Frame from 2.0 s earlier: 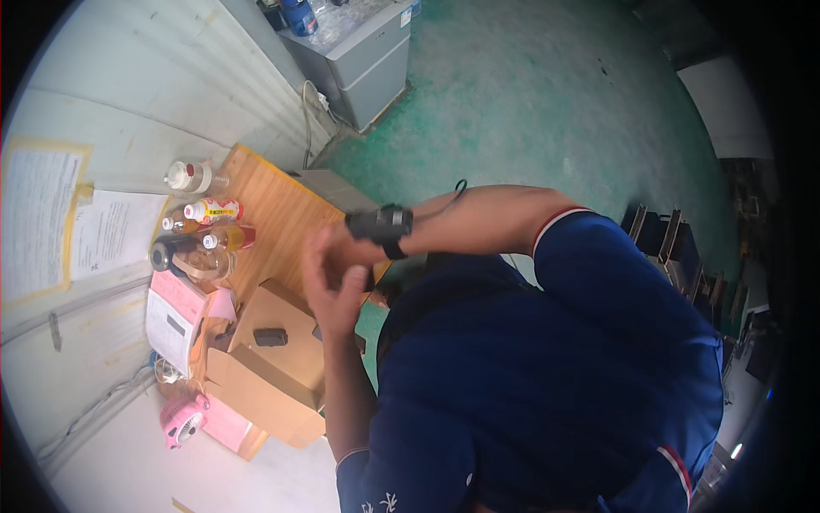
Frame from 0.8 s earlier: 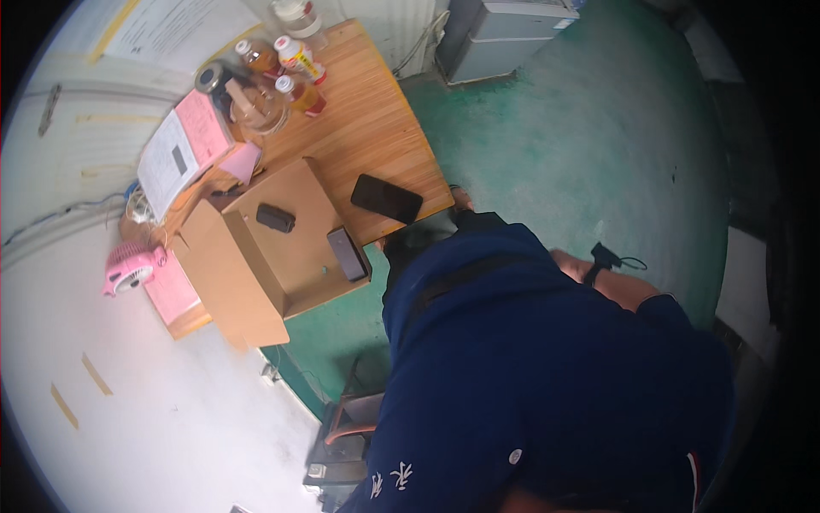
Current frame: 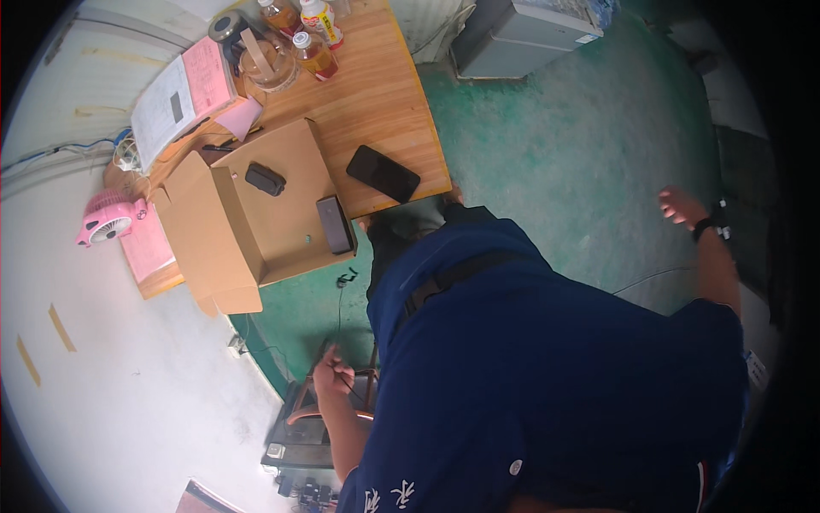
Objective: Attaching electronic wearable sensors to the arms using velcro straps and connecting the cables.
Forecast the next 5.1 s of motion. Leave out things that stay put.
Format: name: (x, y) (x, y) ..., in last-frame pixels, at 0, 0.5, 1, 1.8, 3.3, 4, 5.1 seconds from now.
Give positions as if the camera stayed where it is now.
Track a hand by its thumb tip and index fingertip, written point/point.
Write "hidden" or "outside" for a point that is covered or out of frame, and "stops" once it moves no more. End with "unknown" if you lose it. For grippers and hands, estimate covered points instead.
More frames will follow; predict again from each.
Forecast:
black wrist sensor with velcro strap and cable: (345, 278) (310, 282) (369, 298) (363, 348) (266, 300) (248, 284) (282, 265)
left hand: (327, 350)/(332, 350) (280, 391)/(287, 376) (326, 482)/(325, 451) (388, 360)/(349, 351) (282, 311)/(274, 312) (295, 281)/(277, 262) (308, 294)/(306, 288)
right hand: (664, 199)/(661, 198) (474, 156)/(458, 142) (383, 286)/(359, 282) (324, 380)/(347, 365) (293, 310)/(286, 301) (258, 276)/(264, 284) (294, 269)/(303, 276)

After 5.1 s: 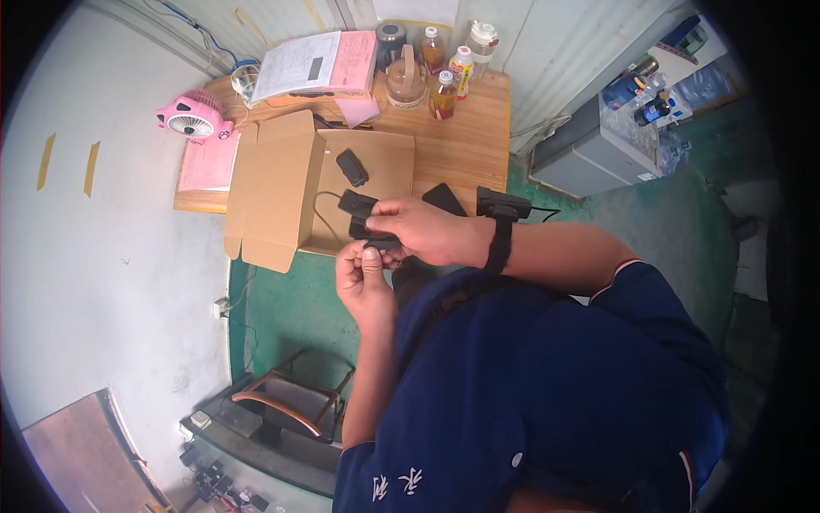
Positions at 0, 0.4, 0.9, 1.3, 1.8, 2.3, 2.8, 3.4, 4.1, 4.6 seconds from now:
black wrist sensor with velcro strap and cable: (361, 215) (376, 256) (387, 284) (368, 298) (363, 305) (371, 296) (379, 289) (373, 276) (368, 256) (365, 258)
left hand: (371, 248)/(370, 244) (382, 271)/(381, 269) (376, 285)/(376, 283) (350, 304)/(356, 305) (330, 322)/(337, 323) (345, 306)/(338, 290) (358, 296)/(350, 289) (325, 286)/(335, 283) (336, 273)/(343, 272) (351, 262)/(361, 260)
right hand: (367, 225)/(369, 236) (374, 255)/(369, 257) (374, 280)/(367, 285) (378, 304)/(364, 296) (376, 298)/(392, 300) (377, 294)/(392, 298) (382, 281)/(376, 273) (383, 261)/(382, 257) (376, 247)/(376, 243) (375, 251)/(366, 242)

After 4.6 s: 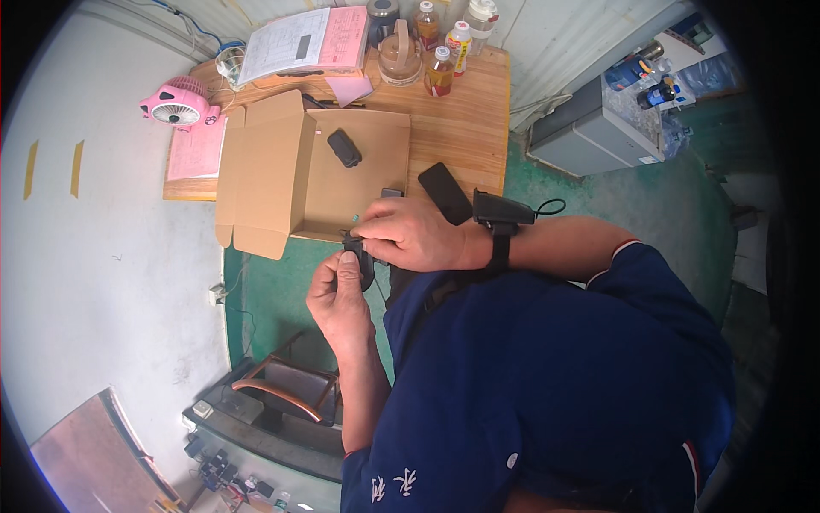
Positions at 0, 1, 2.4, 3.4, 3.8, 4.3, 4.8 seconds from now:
black wrist sensor with velcro strap and cable: (360, 253) (370, 254) (387, 270) (404, 269) (406, 259) (407, 254) (409, 247)
left hand: (346, 258)/(356, 254) (354, 255)/(363, 257) (391, 279)/(386, 274) (421, 278)/(408, 265) (420, 274)/(407, 259) (422, 268)/(407, 251) (421, 269)/(411, 251)
right hand: (371, 245)/(361, 236) (381, 250)/(370, 240) (401, 270)/(404, 274) (416, 266)/(420, 273) (420, 263)/(424, 267) (419, 256)/(422, 263) (420, 258)/(429, 264)

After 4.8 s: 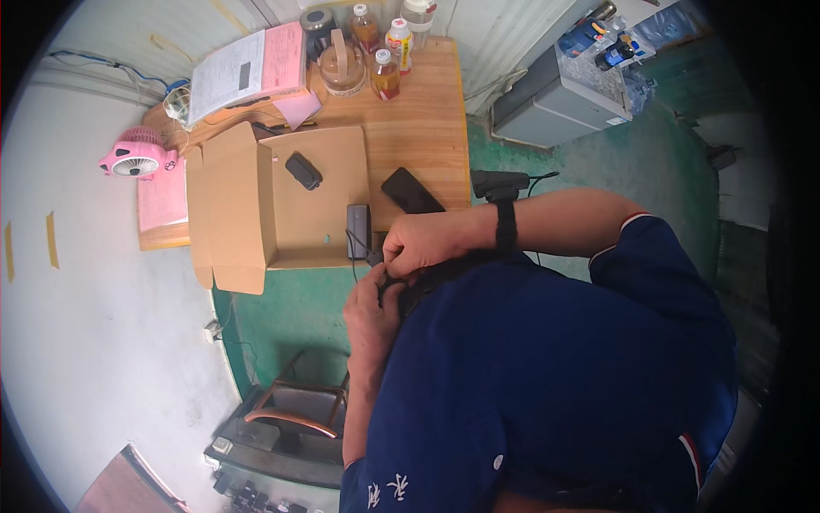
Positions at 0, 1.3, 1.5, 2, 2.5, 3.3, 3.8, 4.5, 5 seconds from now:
black wrist sensor with velcro strap and cable: (379, 265) (358, 263) (358, 266) (371, 272) (373, 279) (368, 276) (378, 280) (378, 279) (357, 271)
left hand: (396, 285)/(383, 269) (370, 276)/(363, 273) (370, 276)/(364, 271) (371, 277)/(366, 266) (370, 279)/(368, 270) (381, 289)/(380, 280) (395, 277)/(380, 265) (393, 276)/(380, 267) (370, 274)/(356, 261)
right hand: (391, 277)/(402, 279) (384, 277)/(375, 269) (384, 276)/(373, 269) (386, 271)/(383, 270) (383, 276)/(382, 274) (392, 282)/(393, 284) (391, 271)/(395, 270) (394, 266)/(393, 259) (372, 265)/(382, 261)

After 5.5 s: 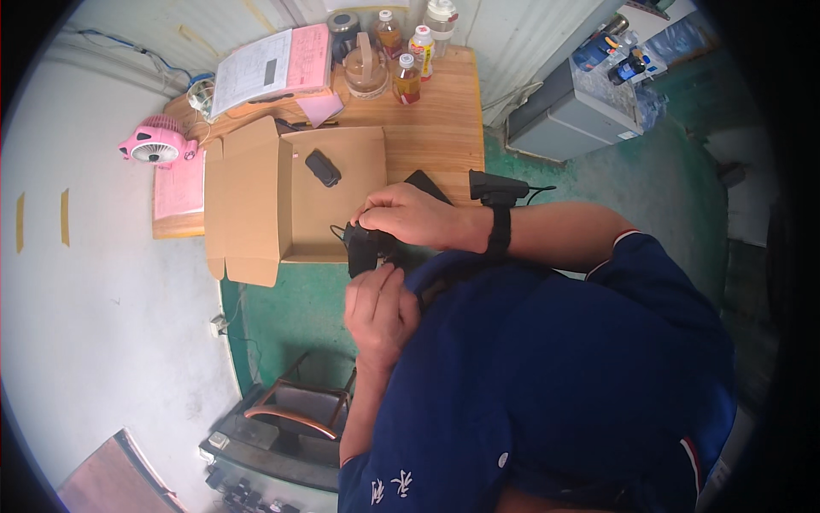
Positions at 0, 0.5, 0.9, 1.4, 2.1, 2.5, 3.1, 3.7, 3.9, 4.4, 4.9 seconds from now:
black wrist sensor with velcro strap and cable: (365, 246) (353, 243) (345, 230) (351, 231) (319, 217) (302, 228) (295, 206) (293, 247) (291, 254) (323, 252) (317, 239)
left hand: (398, 286)/(398, 271) (364, 262)/(347, 236) (351, 243)/(325, 200) (356, 228)/(329, 191) (312, 198)/(278, 171) (299, 189)/(297, 164) (280, 170)/(253, 157) (216, 305)/(182, 267) (238, 339)/(229, 300) (348, 317)/(259, 202) (315, 169)/(249, 123)
right hand: (365, 221)/(362, 230) (364, 236)/(367, 234) (359, 235)/(369, 231) (357, 222)/(366, 230) (325, 213)/(337, 219) (308, 228)/(320, 221) (304, 206)/(304, 204) (297, 324)/(314, 314) (310, 332)/(323, 319) (355, 317)/(356, 308) (328, 268)/(331, 261)

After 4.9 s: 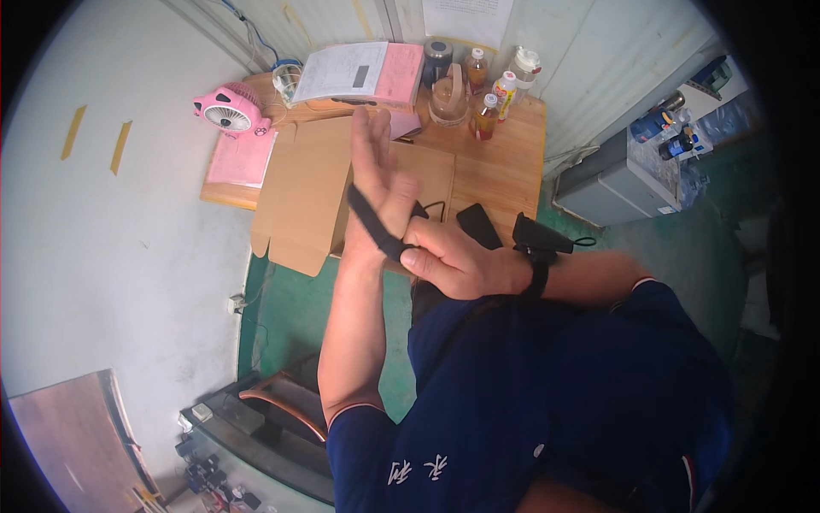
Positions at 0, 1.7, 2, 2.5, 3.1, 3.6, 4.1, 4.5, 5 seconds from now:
black wrist sensor with velcro strap and cable: (400, 231) (410, 223) (394, 214) (395, 217) (383, 189) (350, 212) (355, 217) (356, 214) (382, 186)
left hand: (423, 167)/(359, 111) (346, 145)/(350, 145) (379, 127)/(375, 123) (399, 128)/(398, 123) (305, 124)/(323, 116) (343, 77)/(367, 73) (404, 87)/(405, 89) (433, 91)/(430, 84) (470, 127)/(463, 123)
right hand: (405, 258)/(406, 254) (420, 211)/(426, 216) (411, 213)/(429, 213) (418, 224)/(428, 219) (397, 199)/(404, 199) (414, 190)/(416, 198) (419, 200)/(417, 206) (413, 185)/(406, 187) (422, 192)/(409, 192)

